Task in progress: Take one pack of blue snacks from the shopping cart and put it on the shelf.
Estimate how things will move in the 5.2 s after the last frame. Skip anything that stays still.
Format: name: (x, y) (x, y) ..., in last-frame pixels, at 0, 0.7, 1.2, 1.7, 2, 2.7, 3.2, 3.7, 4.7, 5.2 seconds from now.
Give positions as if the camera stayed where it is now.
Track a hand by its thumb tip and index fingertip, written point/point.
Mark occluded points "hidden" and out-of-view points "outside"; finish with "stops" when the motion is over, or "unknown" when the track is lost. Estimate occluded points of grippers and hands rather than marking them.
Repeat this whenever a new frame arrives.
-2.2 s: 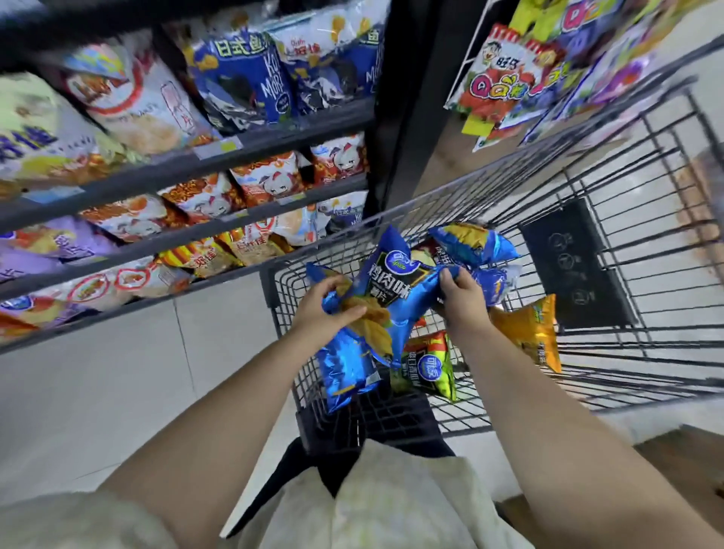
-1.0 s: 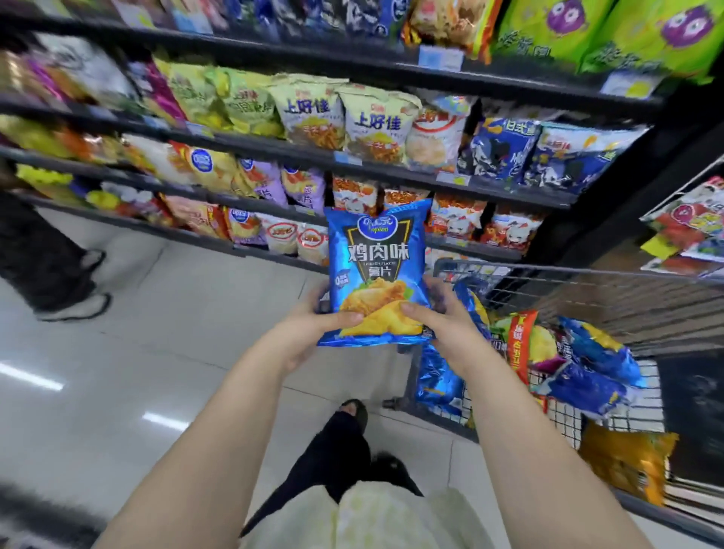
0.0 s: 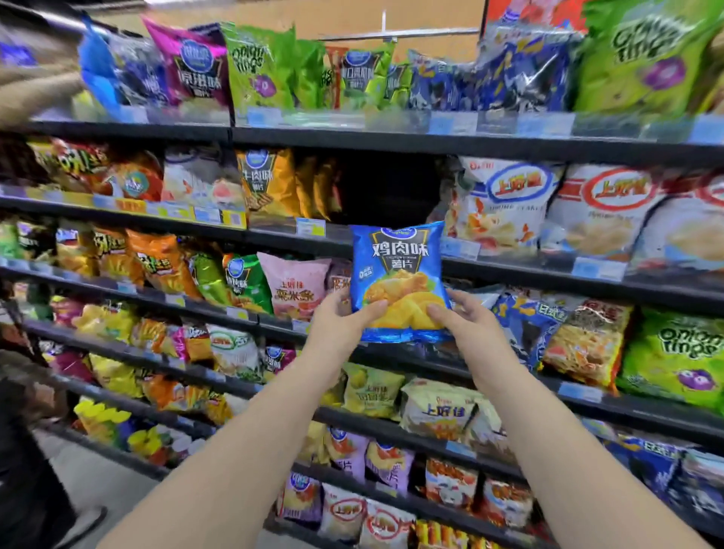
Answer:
blue chicken-flavor chip bag: (398, 282) (374, 192) (368, 197) (368, 198) (371, 197) (370, 196) (366, 188) (372, 194) (372, 194) hidden
left hand: (385, 303)/(371, 292) (364, 192)/(355, 193) (353, 207)/(348, 201) (347, 189)/(344, 187) (348, 193)/(346, 185) (350, 187)/(346, 190) (357, 195)/(361, 188) (365, 193)/(368, 186) (541, 446)/(550, 433) outside
right hand: (428, 303)/(436, 289) (385, 191)/(395, 195) (372, 208)/(383, 205) (371, 212)/(381, 197) (372, 212)/(396, 186) (369, 210)/(386, 200) (374, 210)/(382, 192) (393, 210)/(392, 191) (590, 498)/(609, 470) outside

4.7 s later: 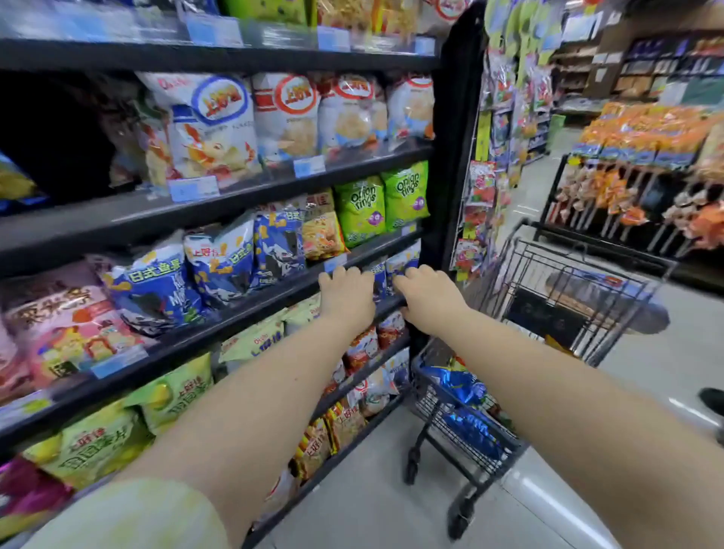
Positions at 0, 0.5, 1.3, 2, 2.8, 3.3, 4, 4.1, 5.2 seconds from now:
blue chicken-flavor chip bag: (452, 383) (452, 383) (452, 383) (457, 377) (452, 399) (458, 401) (493, 368) (497, 362) (508, 436)
left hand: (365, 298)/(363, 287) (547, 381)/(540, 373) (548, 393)/(540, 387) (468, 366)/(452, 373) (469, 383)/(459, 395) (470, 395)/(474, 407) (524, 377)/(526, 388) (529, 373)/(529, 379) (575, 423)/(537, 463)
right hand: (401, 302)/(399, 281) (587, 401)/(580, 385) (580, 389)/(571, 376) (500, 365)/(488, 361) (492, 372)/(488, 370) (492, 383)/(491, 389) (500, 346)/(496, 363) (502, 345)/(498, 357) (552, 412)/(520, 407)

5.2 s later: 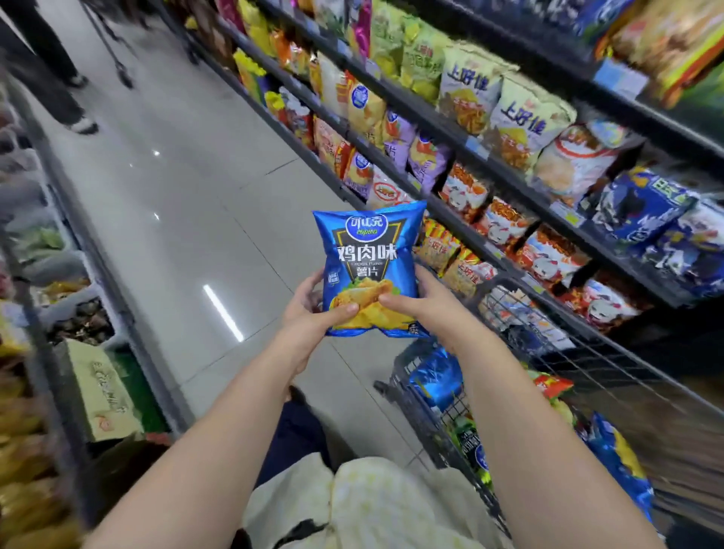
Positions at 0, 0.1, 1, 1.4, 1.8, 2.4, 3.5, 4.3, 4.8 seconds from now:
blue chicken-flavor chip bag: (369, 271) (341, 234) outside outside outside outside outside outside outside
left hand: (359, 313)/(331, 271) (332, 273)/(303, 234) outside outside outside outside outside outside outside
right hand: (378, 300)/(388, 267) (350, 258)/(362, 226) outside outside outside outside outside outside outside

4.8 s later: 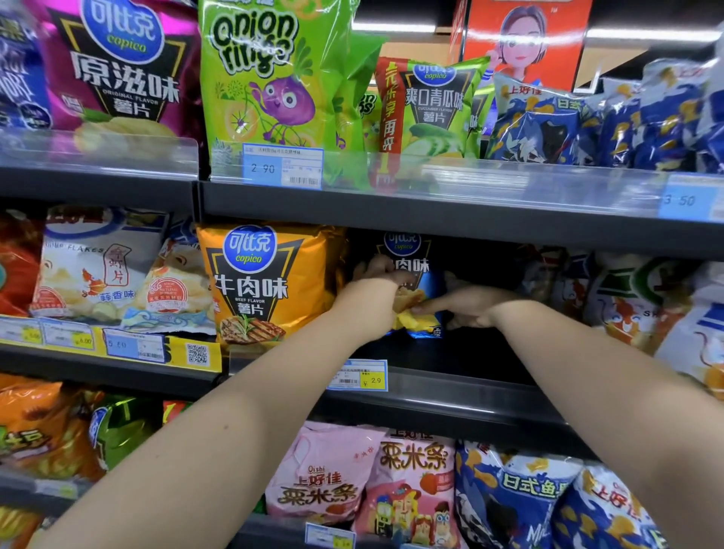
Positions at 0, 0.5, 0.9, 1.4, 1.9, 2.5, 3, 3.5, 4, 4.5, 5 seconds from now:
blue chicken-flavor chip bag: (412, 283) (410, 286) (410, 288) (419, 299) stops
left hand: (388, 308)/(412, 276) (378, 317)/(417, 268) (403, 311)/(416, 266) (494, 315)/(498, 290) outside unknown
right hand: (410, 314)/(427, 280) (421, 318)/(421, 298) (420, 308)/(428, 292) (526, 336)/(532, 301) outside unknown

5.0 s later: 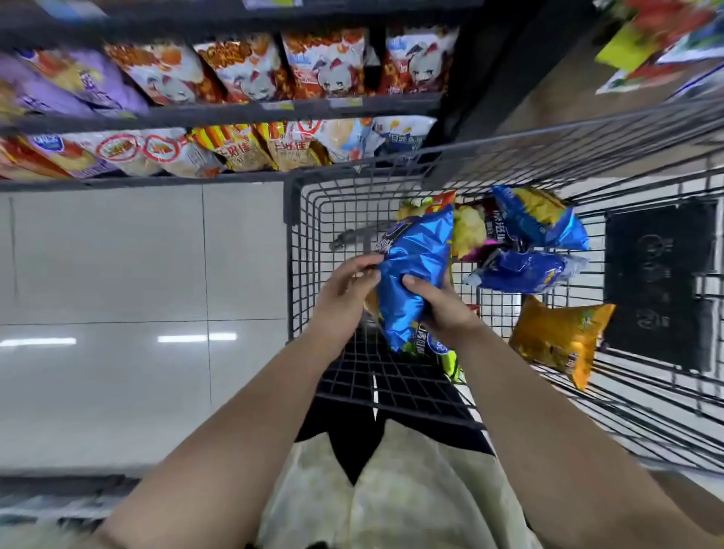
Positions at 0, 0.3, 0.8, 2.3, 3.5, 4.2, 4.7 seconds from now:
blue chicken-flavor chip bag: (412, 272) (417, 273) (262, 312) hidden hidden hidden hidden
left hand: (377, 277)/(385, 259) (378, 273)/(386, 268) (264, 378)/(266, 334) unknown
right hand: (399, 282)/(410, 259) (450, 275)/(410, 274) (282, 323)/(285, 289) unknown

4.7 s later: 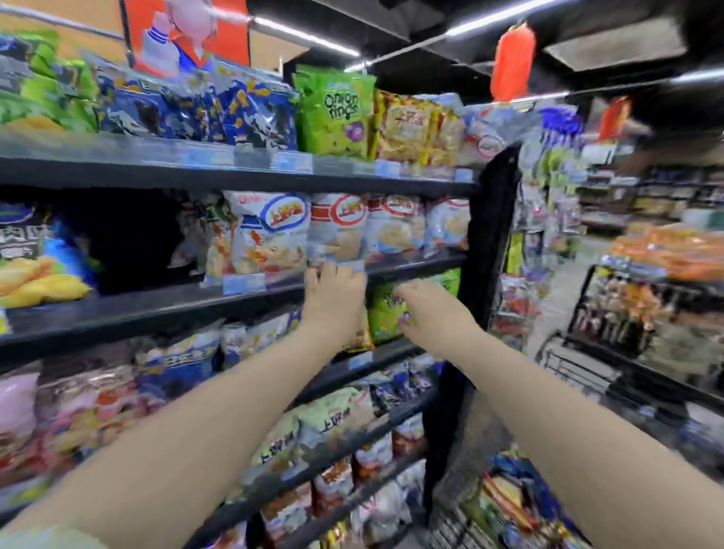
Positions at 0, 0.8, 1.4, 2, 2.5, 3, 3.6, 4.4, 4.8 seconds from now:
blue chicken-flavor chip bag: (527, 464) (527, 464) (527, 464) (527, 464) (530, 460) (532, 459) (532, 455) (530, 505) (530, 505)
left hand: (352, 297)/(356, 278) (677, 487)/(675, 465) (593, 474)/(586, 461) (565, 470)/(550, 457) (548, 475)/(536, 470) (543, 487)/(535, 478) (528, 448)/(538, 459) (595, 510)/(574, 509) (590, 542)/(570, 540)
right hand: (398, 320)/(395, 297) outside (626, 486)/(622, 465) (577, 462)/(573, 453) (547, 461)/(547, 462) (546, 461)/(547, 463) (580, 447)/(573, 445) (570, 480)/(556, 483) (565, 512)/(554, 510)

